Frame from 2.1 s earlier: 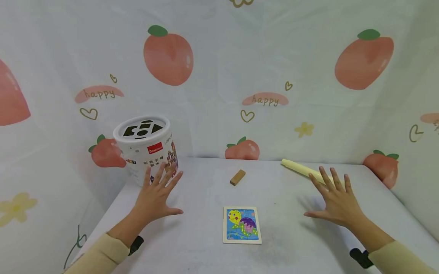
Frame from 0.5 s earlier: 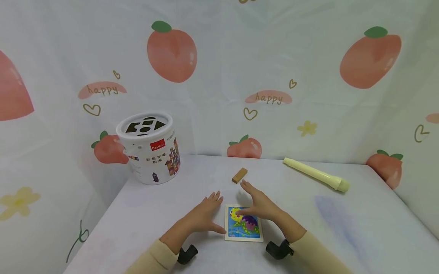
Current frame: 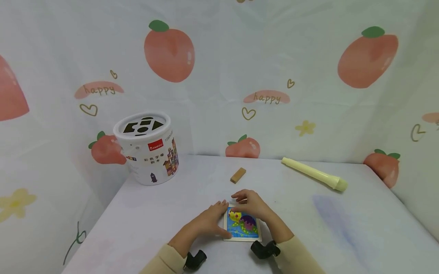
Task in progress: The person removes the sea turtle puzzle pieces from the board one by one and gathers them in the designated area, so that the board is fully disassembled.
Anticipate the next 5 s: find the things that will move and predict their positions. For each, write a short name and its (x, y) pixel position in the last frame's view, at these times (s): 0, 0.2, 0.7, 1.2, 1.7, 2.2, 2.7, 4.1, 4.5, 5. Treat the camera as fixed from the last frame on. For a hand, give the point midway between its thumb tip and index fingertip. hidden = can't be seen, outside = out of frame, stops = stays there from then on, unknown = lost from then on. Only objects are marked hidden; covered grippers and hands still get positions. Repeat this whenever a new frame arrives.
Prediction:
blue puzzle piece with yellow turtle face: (233, 212) (233, 212) (232, 212) (232, 212) (232, 211) (232, 211) (232, 212) (232, 210) (233, 209) (248, 206)
right hand: (229, 205) (228, 209) (228, 212) (227, 212) (227, 211) (228, 212) (228, 212) (228, 210) (231, 208) (246, 204)

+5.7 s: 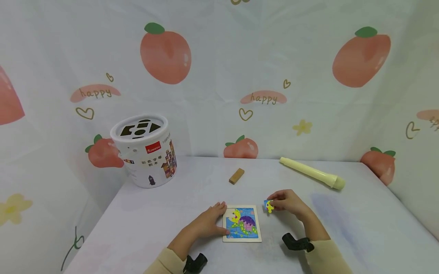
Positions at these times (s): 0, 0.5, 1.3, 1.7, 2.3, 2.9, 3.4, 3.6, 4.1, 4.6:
right hand: (267, 203) (271, 205) (271, 205) (271, 206) (271, 208) (265, 204) (242, 206) (237, 209) stops

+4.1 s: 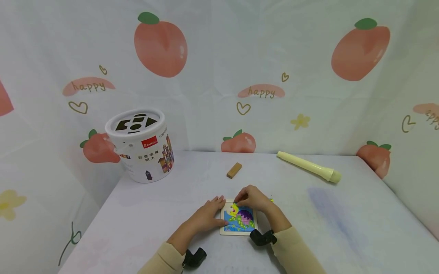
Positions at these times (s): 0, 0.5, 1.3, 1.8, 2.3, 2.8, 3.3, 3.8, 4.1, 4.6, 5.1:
blue and yellow puzzle edge piece: (238, 207) (238, 207) (238, 207) (238, 207) (238, 206) (239, 206) (248, 203) (267, 201) (274, 201) (284, 203) (282, 203)
right hand: (233, 205) (233, 206) (233, 205) (233, 205) (234, 204) (235, 202) (247, 200) (265, 197) (273, 198) (282, 199) (281, 200)

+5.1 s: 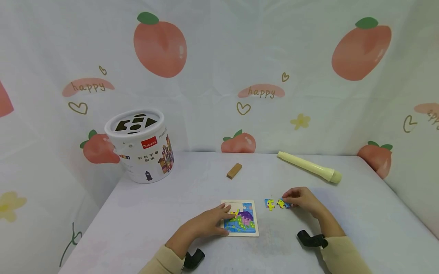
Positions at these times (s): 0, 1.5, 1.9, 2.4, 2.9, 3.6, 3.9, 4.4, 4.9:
right hand: (282, 200) (283, 206) (283, 205) (267, 197) (245, 200) (243, 206) stops

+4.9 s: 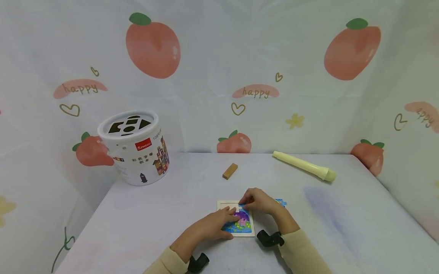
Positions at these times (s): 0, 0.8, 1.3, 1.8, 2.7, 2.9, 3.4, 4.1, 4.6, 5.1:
blue puzzle corner piece with purple tab: (244, 207) (244, 205) (249, 201) (265, 199) (295, 200) (294, 201) stops
right hand: (240, 207) (239, 206) (246, 199) (262, 197) (293, 197) (292, 199) stops

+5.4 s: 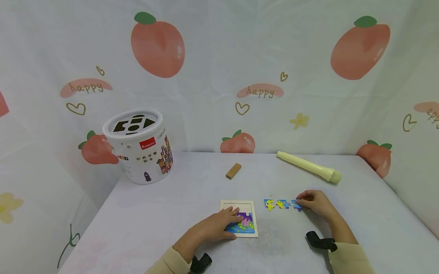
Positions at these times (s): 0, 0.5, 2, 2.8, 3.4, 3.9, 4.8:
right hand: (297, 203) (297, 203) (248, 199) (227, 213) stops

